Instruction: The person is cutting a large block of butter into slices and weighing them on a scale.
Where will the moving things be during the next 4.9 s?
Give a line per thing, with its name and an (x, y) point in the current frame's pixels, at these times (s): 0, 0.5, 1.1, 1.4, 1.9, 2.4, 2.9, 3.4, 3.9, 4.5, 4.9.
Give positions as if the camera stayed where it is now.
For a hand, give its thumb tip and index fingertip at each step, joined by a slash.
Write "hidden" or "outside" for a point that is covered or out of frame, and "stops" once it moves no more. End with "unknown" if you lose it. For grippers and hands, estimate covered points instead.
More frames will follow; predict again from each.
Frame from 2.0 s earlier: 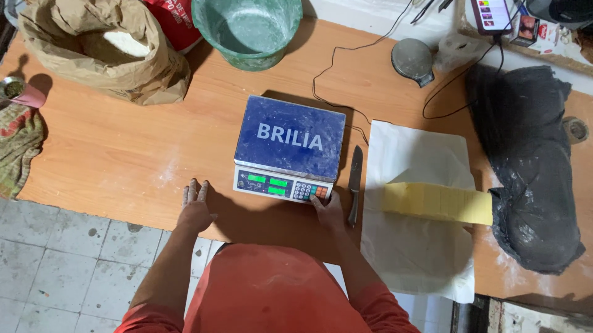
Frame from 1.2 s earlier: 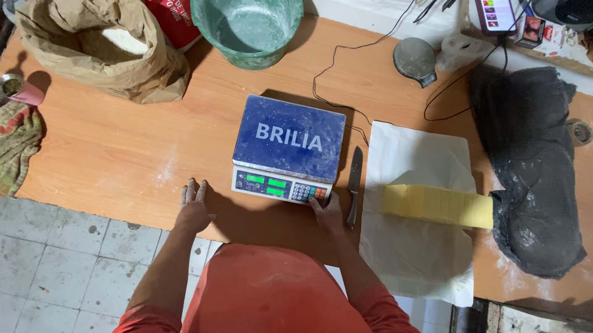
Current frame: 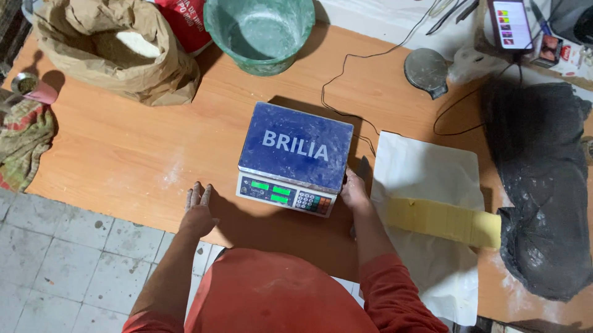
right hand: (347, 166)/(339, 165) (347, 169)/(340, 166) (346, 170)/(336, 183) (340, 206)/(342, 203) (328, 220)/(331, 217) stops

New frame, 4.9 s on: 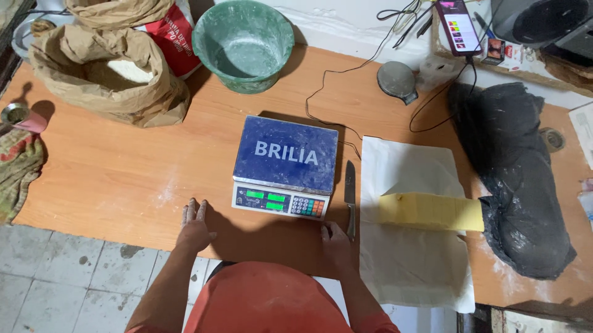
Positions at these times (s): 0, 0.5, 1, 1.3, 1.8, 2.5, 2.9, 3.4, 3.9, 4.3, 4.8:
kitchen knife: (350, 196) (353, 202) (408, 228) (490, 263) (493, 254) (490, 262) (460, 295) (373, 325) (493, 305) (469, 307) (445, 305)
white wrapping paper: (415, 220) (415, 220) (415, 220) (415, 220) (415, 220) (404, 221) (402, 231) (418, 239) (390, 229) (390, 238) (402, 220)
large butter block: (430, 212) (430, 212) (430, 212) (430, 212) (430, 212) (427, 212) (420, 222) (426, 238) (412, 233) (402, 239) (428, 220)
left hand: (216, 237)/(203, 201) (222, 241)/(209, 208) (262, 243)/(259, 231) (355, 260)/(350, 257) (379, 276)/(374, 273) (359, 275)/(347, 277) (337, 281)/(332, 276) (420, 170)/(412, 166) (334, 256)/(321, 250) (346, 220)/(337, 222) (376, 186)/(367, 173)
right hand: (324, 228)/(327, 224) (350, 231)/(360, 221) (395, 252)/(395, 256) (463, 282)/(461, 281) (467, 279)/(465, 274) (454, 278)/(467, 284) (428, 308)/(435, 318) outside (453, 306)/(450, 322) (435, 316)/(437, 325) (414, 322)/(416, 329)

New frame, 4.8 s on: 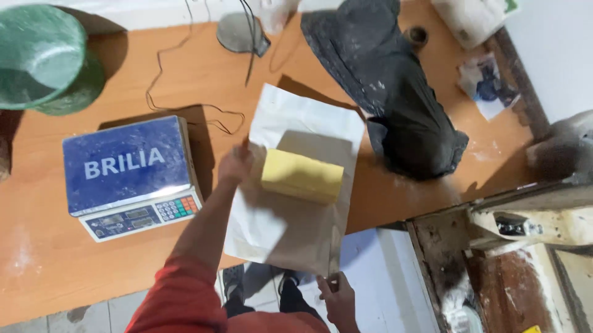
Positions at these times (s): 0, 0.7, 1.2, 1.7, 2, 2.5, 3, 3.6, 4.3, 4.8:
kitchen knife: (334, 252) (276, 217) (267, 203) (273, 200) (274, 201) (279, 206) (278, 218) (275, 212) (271, 226) (268, 237)
white wrapping paper: (295, 180) (289, 194) stops
large butter block: (302, 176) (295, 194) stops
butter slice: hidden hidden hidden (260, 190) (260, 190) (264, 185) (262, 195) (264, 192) (264, 194) (268, 213)
left hand: (253, 159)/(241, 149) (243, 248)/(240, 244) (259, 200)/(261, 188) (260, 198)/(260, 186) (261, 199)/(260, 186) (262, 198)/(261, 185) (263, 204)/(258, 187) (267, 188)/(263, 183) (279, 202)/(268, 199) (270, 211)/(264, 209)
right hand: (319, 277)/(325, 281) (275, 251)/(283, 248) (265, 225)/(264, 236) (272, 244)/(285, 215) (271, 239)/(284, 217) (274, 231)/(285, 213) (270, 240)/(274, 230) (272, 235)/(276, 222) (267, 247)/(277, 227) (265, 246)/(268, 232)

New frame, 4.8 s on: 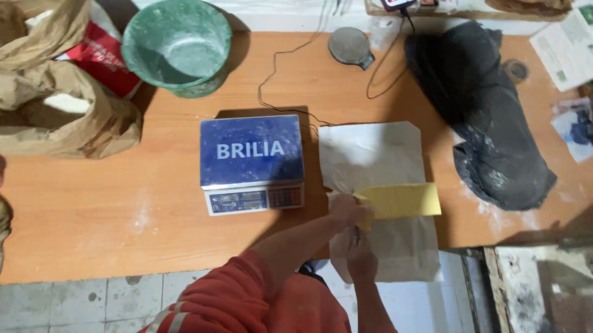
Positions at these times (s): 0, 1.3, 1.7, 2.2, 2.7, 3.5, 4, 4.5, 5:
kitchen knife: (357, 232) (379, 228) (385, 212) (381, 209) (383, 206) (374, 209) (363, 221) (355, 220) (360, 231)
butter slice: (363, 209) (251, 157) stops
left hand: (370, 208)/(359, 205) (234, 158)/(235, 155) (316, 194)/(316, 183) (357, 187)/(382, 174) (351, 187)/(382, 175) (343, 187)/(374, 180) (332, 200)/(362, 189) (335, 193)/(357, 186) (375, 202)/(395, 194)
right hand: (352, 240)/(357, 228) (388, 260)/(396, 252) (385, 246)/(387, 241) (379, 239)/(386, 241) (381, 240)/(388, 238) (370, 245)/(374, 239) (360, 248)/(361, 242) (351, 251)/(359, 241) (357, 247)/(363, 246)

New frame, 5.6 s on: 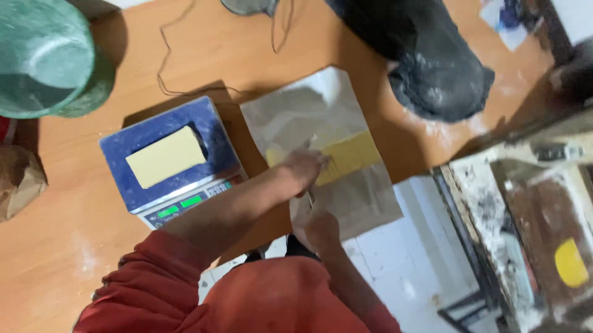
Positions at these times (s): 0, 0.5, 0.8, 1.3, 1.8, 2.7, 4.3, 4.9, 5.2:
kitchen knife: (309, 196) (295, 170) (281, 182) (339, 201) (334, 220) (241, 180) (228, 177) (225, 187) (224, 192)
butter slice: (281, 165) (264, 185) (240, 200) (149, 245) (123, 166) stops
left hand: (302, 181)/(310, 166) (253, 145)/(227, 107) (235, 217)/(241, 208) (135, 250)/(138, 234) (136, 181)/(68, 184) (160, 236)/(148, 220) (132, 216)/(137, 221) (153, 226)/(152, 236) (150, 232)/(149, 241)
right hand: (302, 219)/(312, 220) (301, 208)/(308, 205) (289, 220)/(298, 209) (362, 205)/(359, 198) (335, 236)/(343, 231) (263, 210)/(267, 203) (250, 193)/(250, 194) unknown

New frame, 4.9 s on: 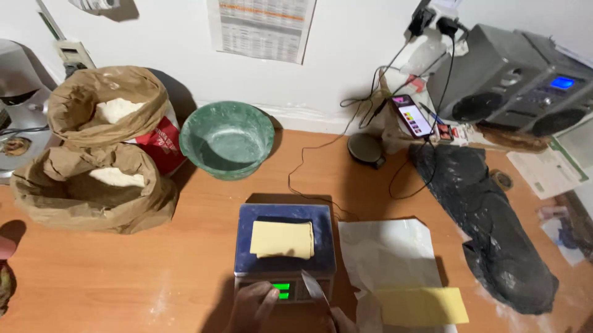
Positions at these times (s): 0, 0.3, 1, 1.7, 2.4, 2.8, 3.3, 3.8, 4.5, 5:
kitchen knife: (304, 282) (304, 286) (317, 278) (301, 281) (360, 305) (403, 318) (396, 306) (395, 296) (389, 287) (386, 280)
left hand: (273, 290)/(265, 298) (274, 294)/(267, 302) (287, 300)/(273, 309) (288, 302)/(276, 311) (315, 330)/(306, 324) (369, 309)/(369, 296) (365, 301)/(363, 287) outside (363, 311)/(356, 296) (377, 295)/(385, 272)

